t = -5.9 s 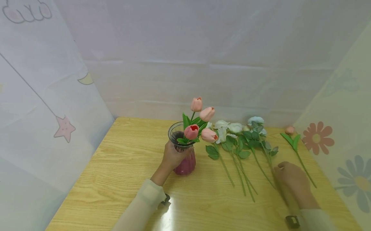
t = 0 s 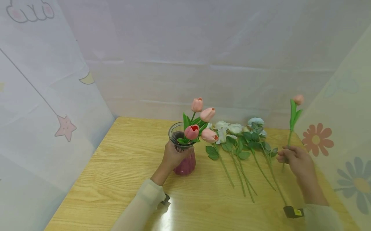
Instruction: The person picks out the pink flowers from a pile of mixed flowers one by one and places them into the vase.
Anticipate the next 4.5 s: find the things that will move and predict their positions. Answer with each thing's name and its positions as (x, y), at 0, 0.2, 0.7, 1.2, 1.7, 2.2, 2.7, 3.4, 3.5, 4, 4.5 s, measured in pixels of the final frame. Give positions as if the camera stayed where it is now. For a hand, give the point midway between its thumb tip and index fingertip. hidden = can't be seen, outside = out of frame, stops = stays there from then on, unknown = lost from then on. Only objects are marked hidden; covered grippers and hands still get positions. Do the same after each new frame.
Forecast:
pink tulip with green leaves: (291, 130) (289, 128) (285, 121) (281, 117) (271, 115) (263, 118) (256, 119) (238, 110) (231, 109) (222, 109) hidden
right hand: (287, 149) (284, 147) (274, 143) (265, 140) (250, 140) (232, 144) (219, 139) (210, 127) (208, 127) (201, 126) unknown

